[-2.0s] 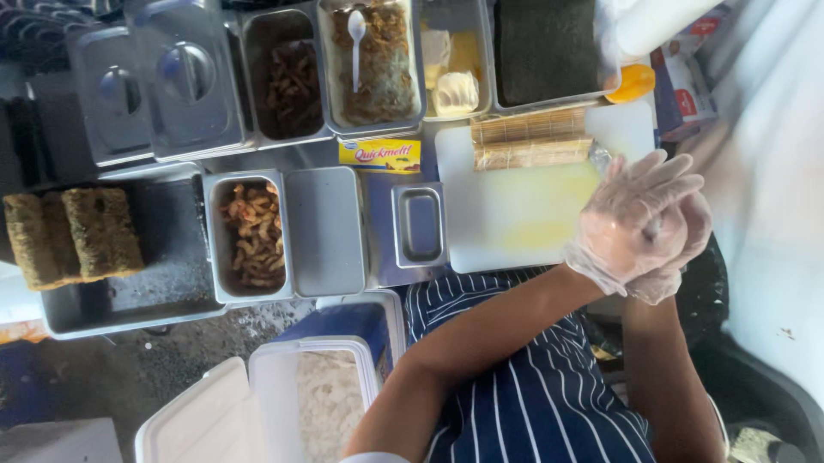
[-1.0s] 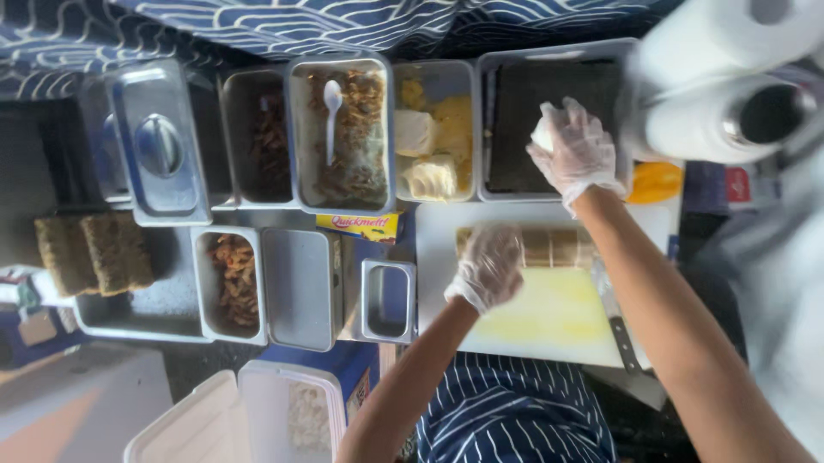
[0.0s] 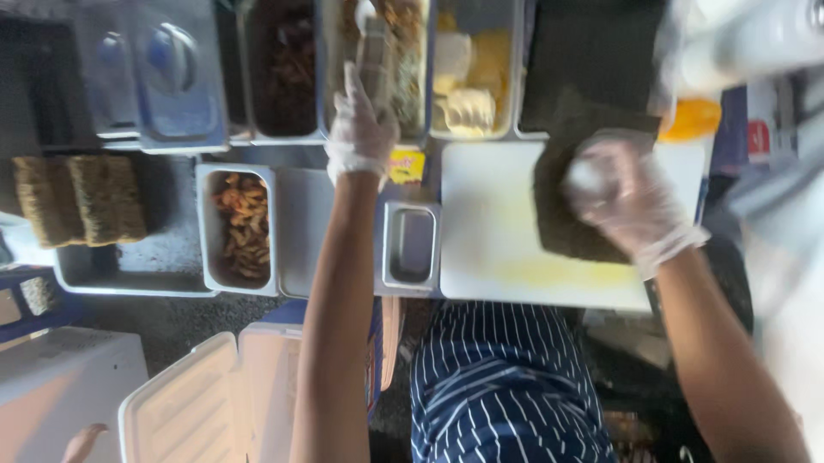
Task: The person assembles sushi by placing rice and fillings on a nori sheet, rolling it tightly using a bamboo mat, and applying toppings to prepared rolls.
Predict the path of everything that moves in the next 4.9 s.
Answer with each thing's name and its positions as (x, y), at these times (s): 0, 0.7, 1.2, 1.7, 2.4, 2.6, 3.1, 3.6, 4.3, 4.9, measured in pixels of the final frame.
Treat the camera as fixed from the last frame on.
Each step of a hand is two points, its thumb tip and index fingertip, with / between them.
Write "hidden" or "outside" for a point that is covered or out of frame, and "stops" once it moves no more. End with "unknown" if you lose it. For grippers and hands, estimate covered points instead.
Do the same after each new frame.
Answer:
bamboo sushi mat: (373, 80) (372, 116) stops
dark nori sheet: (592, 190) (539, 234) (534, 240) (538, 243) (544, 244) (547, 233) (544, 246) (542, 246) (545, 233) (544, 251)
lump of white rice: (590, 177) (536, 215) (505, 236) (519, 251) (524, 251) (524, 245) (524, 252) (523, 241) (541, 243) (542, 264)
left hand: (387, 116)/(342, 65) (429, 260)/(406, 228) (440, 278)/(431, 255) (504, 255)/(492, 247) (506, 242)/(494, 237) (503, 223)/(496, 221) (503, 212)/(492, 211) (544, 257)/(536, 254) (533, 220)/(521, 220) (513, 257)/(494, 250)
right hand: (569, 202)/(586, 160) (505, 219)/(520, 181) (456, 233)/(467, 191) (539, 244)/(538, 239) (514, 231)/(514, 229) (510, 217)/(512, 218) (506, 214)/(511, 209) (550, 253)/(553, 246) (549, 227)/(549, 225) (565, 264)/(567, 257)

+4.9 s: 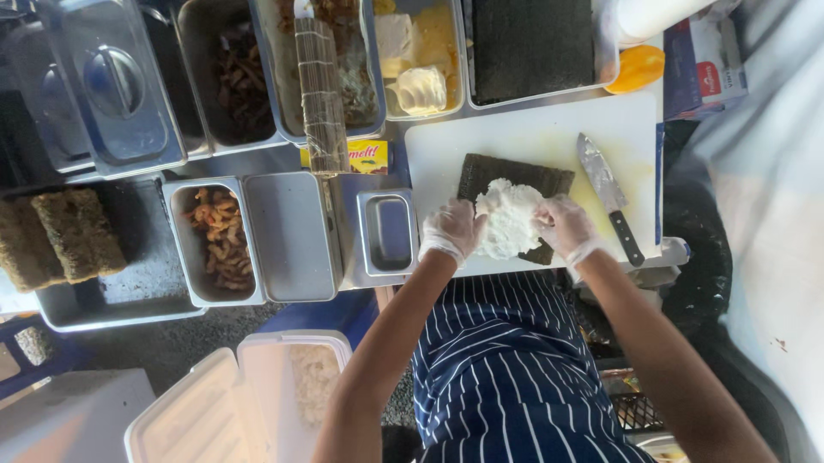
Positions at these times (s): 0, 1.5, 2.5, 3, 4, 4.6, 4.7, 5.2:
dark nori sheet: (512, 208) (498, 209) (510, 201) (503, 208) (500, 222) stops
lump of white rice: (509, 219) (511, 212) (511, 192) (509, 208) (503, 227) (507, 235) (510, 235) (501, 234)
left hand: (483, 219)/(464, 216) (499, 175)/(497, 182) (513, 209)/(506, 200) (513, 195)/(503, 193) (490, 198)/(489, 182) (496, 219)/(489, 206) (497, 211)/(490, 202) (488, 191)/(478, 188)
right hand: (536, 218)/(537, 211) (512, 176)/(513, 169) (526, 205)/(531, 205) (528, 188)/(533, 188) (528, 213)/(533, 204) (509, 210)/(506, 204) (502, 205)/(503, 198) (493, 182)/(495, 178)

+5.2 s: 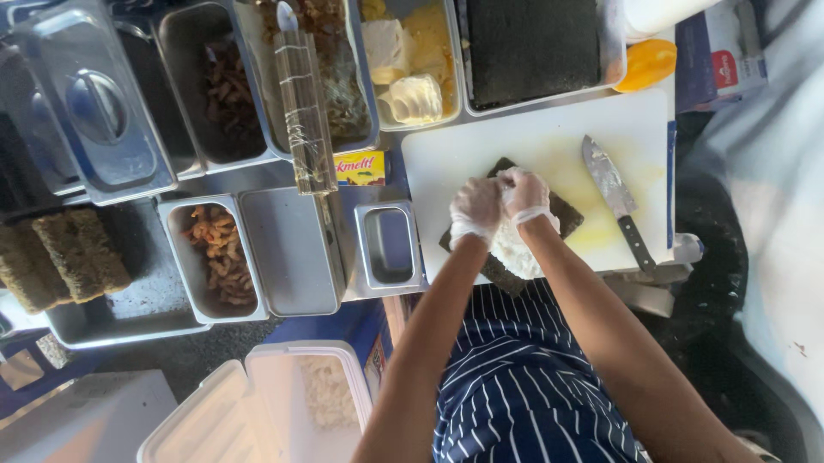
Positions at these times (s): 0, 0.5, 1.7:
left hand: (495, 190)/(485, 187) (499, 190)/(486, 184) (460, 203)/(452, 193)
right hand: (500, 181)/(502, 176) (514, 184)/(524, 179) (556, 203)/(557, 197)

